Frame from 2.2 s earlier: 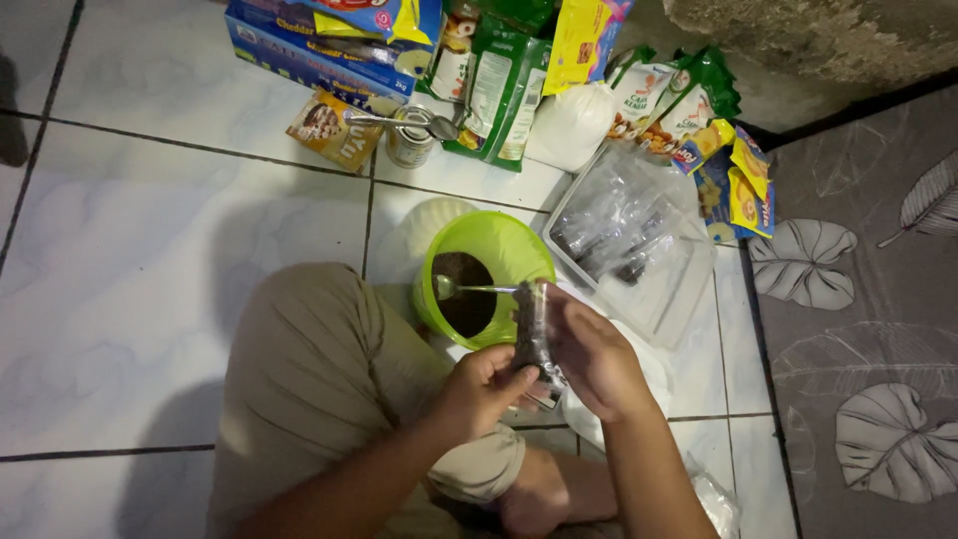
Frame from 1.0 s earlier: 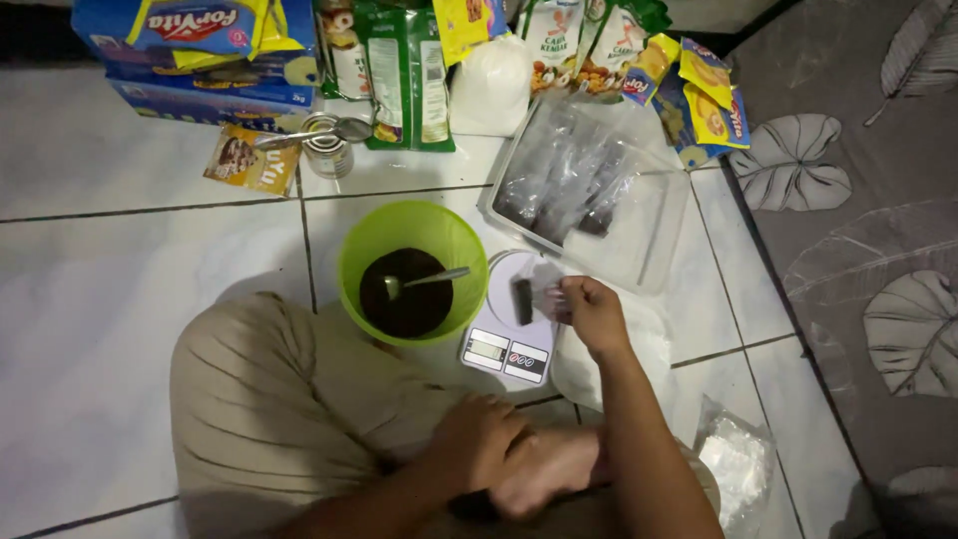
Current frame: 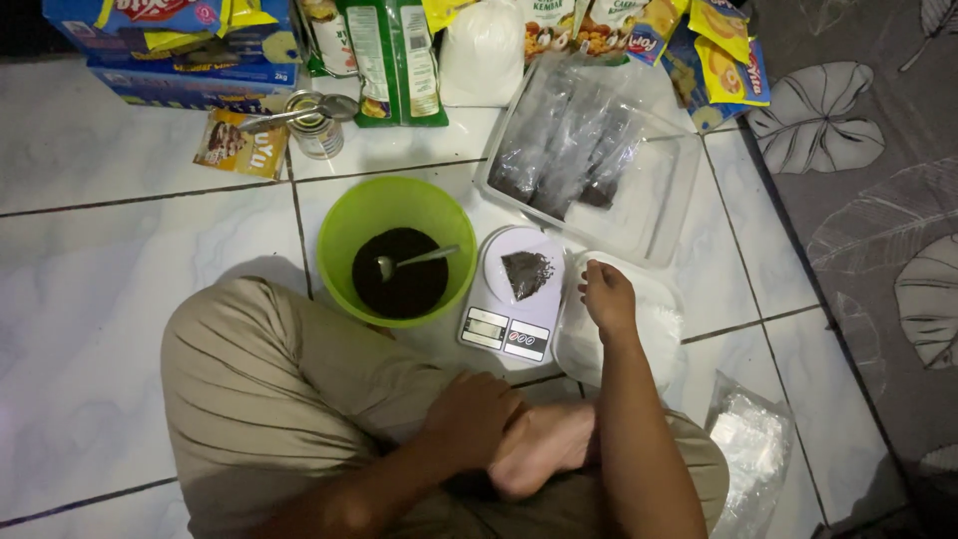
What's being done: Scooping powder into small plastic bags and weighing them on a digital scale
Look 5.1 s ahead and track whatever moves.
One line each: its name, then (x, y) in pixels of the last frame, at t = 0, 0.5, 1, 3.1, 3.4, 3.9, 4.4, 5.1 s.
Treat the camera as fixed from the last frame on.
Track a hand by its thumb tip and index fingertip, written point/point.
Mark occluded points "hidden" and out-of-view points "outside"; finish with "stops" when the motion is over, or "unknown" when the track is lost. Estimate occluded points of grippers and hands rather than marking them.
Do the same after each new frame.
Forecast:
small clear plastic bag: hidden hidden hidden hidden (614, 316) (621, 335) (501, 376) (509, 397)
left hand: (528, 422)/(509, 415) (528, 420)/(509, 413) (518, 422)/(507, 419) (510, 483)/(506, 474) (515, 426)/(504, 422) (526, 422)/(513, 419) (498, 360)/(491, 342) (498, 388)/(498, 384)
right hand: (594, 263)/(585, 268) (590, 263)/(582, 269) (570, 276)/(566, 270) (627, 283)/(635, 281) (607, 321)/(628, 335) (640, 334)/(627, 330) (531, 394)/(524, 405) (557, 382)/(577, 335)

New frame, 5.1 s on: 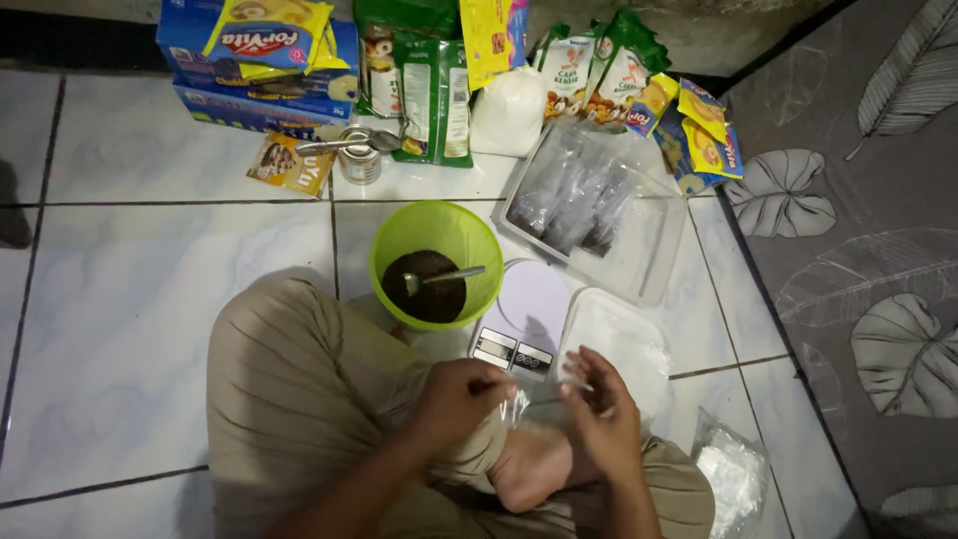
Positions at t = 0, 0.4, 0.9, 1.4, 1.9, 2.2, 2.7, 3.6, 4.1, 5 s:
small clear plastic bag: (521, 400) (516, 401) (505, 408) (496, 368) (494, 379) (497, 395) (497, 392) (349, 280) (371, 283) (374, 275)
left hand: (513, 389)/(512, 387) (525, 386)/(514, 354) (507, 387)/(500, 352) (496, 376)/(488, 343) (496, 389)/(494, 348) (482, 361)/(472, 325) (502, 388)/(499, 379) (339, 281)/(334, 267) (348, 276)/(350, 262) (358, 275)/(355, 267)
right hand: (565, 388)/(583, 349) (525, 400)/(532, 390) (529, 380)/(538, 364) (501, 373)/(504, 356) (495, 396)/(495, 382) (514, 381)/(498, 388) (513, 391)/(494, 397) (445, 279)/(457, 281) (457, 281)/(469, 289) (454, 278)/(454, 284)

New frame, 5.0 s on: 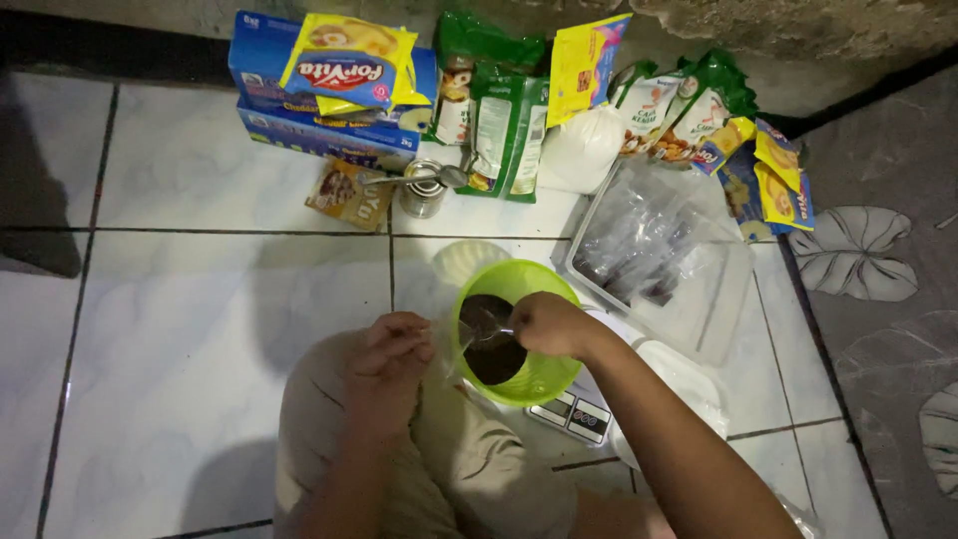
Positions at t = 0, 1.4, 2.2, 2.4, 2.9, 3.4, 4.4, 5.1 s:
small clear plastic bag: (449, 344) (515, 341) (482, 345) (478, 345) (481, 342) (492, 347) (504, 343) (484, 355)
metal spoon: (493, 331) (549, 335) (488, 326) (490, 327) (494, 329) (520, 326) (519, 324) (506, 325)
left hand: (432, 343)/(431, 336) (516, 350)/(514, 338) (464, 351)/(465, 344) (462, 349)/(464, 343) (460, 349)/(458, 335) (467, 352)/(467, 335) (501, 354)/(497, 342) (460, 365)/(460, 365)
right hand: (519, 336)/(514, 338) (589, 346)/(578, 346) (512, 320)/(513, 315) (502, 348)/(502, 338) (507, 340)/(504, 338) (543, 331)/(533, 329) (563, 351)/(554, 348) (520, 327)/(517, 323)

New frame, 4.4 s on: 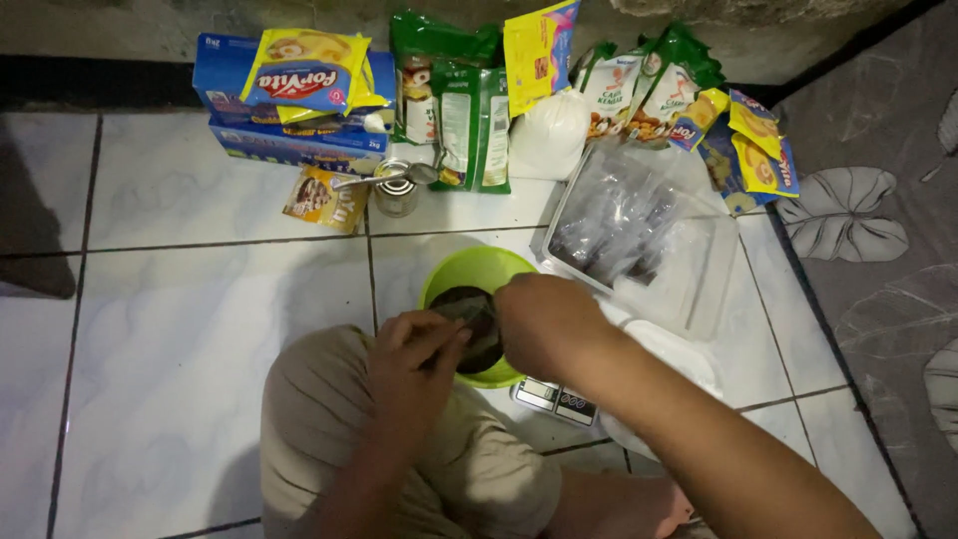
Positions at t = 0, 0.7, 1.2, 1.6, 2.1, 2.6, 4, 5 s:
small clear plastic bag: (467, 323) (448, 336) (580, 434) (591, 425) (583, 426) (583, 422) (587, 338) (609, 391)
left hand: (465, 335)/(460, 323) (424, 348)/(424, 348) (580, 418)/(583, 395) (553, 420)/(551, 404) (564, 417)/(549, 421) (533, 395)/(551, 402) (626, 513)/(607, 483) (584, 452)/(578, 441)
right hand: (527, 327)/(521, 327) (494, 312)/(491, 308) (641, 449)/(560, 366) (653, 427)/(610, 389) (642, 431)/(633, 412) (637, 416)/(622, 402) (622, 331)/(622, 336) (641, 372)/(632, 375)

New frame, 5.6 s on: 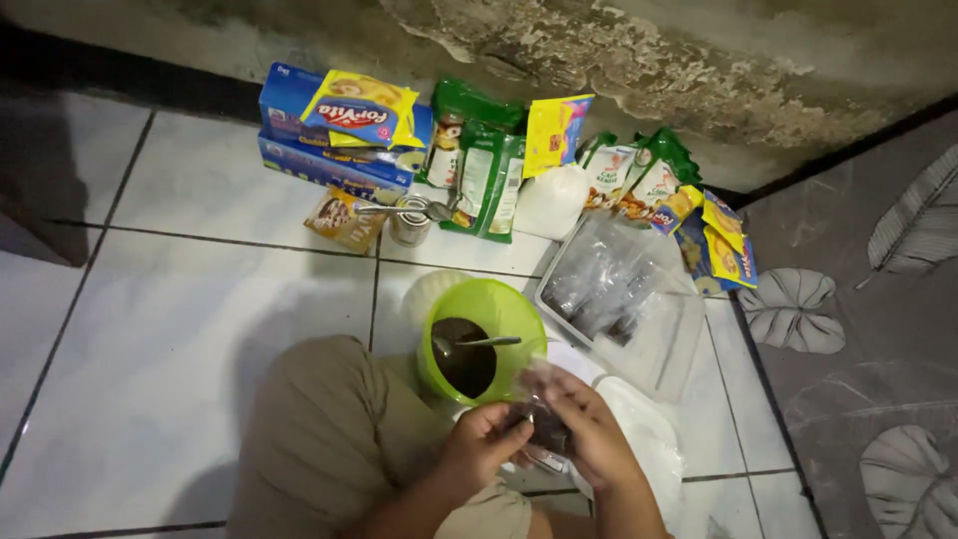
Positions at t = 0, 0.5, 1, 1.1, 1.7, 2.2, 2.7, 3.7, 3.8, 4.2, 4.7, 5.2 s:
small clear plastic bag: (545, 416) (526, 387) (525, 392) (525, 391) (525, 393) (536, 396) (542, 425) (575, 387) stops
left hand: (531, 426)/(537, 419) (518, 405)/(542, 422) (521, 406)/(546, 424) (520, 407)/(543, 429) (521, 408)/(545, 428) (528, 418)/(537, 415) (534, 434)/(538, 421) outside/(575, 509) outside/(574, 511) outside/(551, 516) stops
right hand: (545, 393)/(530, 367) (540, 346)/(512, 341) (542, 348)/(515, 348) (542, 350)/(516, 348) (545, 351)/(517, 346) (566, 370)/(540, 347) (561, 427)/(562, 389) (608, 383)/(594, 385) (600, 380)/(585, 380) (621, 387)/(605, 396) (625, 389)/(610, 398) (626, 390)/(612, 400)

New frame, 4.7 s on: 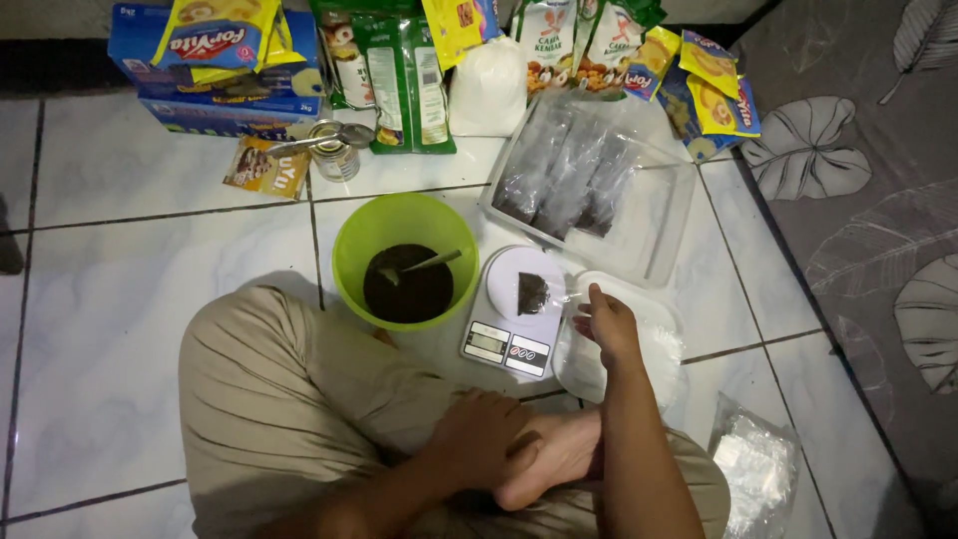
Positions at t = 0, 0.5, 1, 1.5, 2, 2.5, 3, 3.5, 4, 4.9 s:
small clear plastic bag: (542, 293) (542, 293) (542, 293) (542, 293) (541, 296) (549, 288) (473, 330) (446, 334) (457, 307) (438, 294)
left hand: (539, 447)/(522, 426) (539, 448)/(526, 425) (538, 447)/(525, 425) (538, 447)/(527, 422) (537, 447)/(528, 416) (530, 445)/(532, 412) (479, 362)/(475, 313) (460, 338)/(461, 325) (455, 328)/(481, 340) (444, 322)/(485, 340)
right hand: (595, 285)/(587, 298) (595, 286)/(588, 299) (594, 286)/(587, 299) (594, 286)/(587, 301) (566, 298)/(563, 304) (564, 290)/(562, 291) (498, 326)/(490, 333) (507, 289)/(501, 290) (465, 249)/(444, 250) (445, 250)/(429, 256)

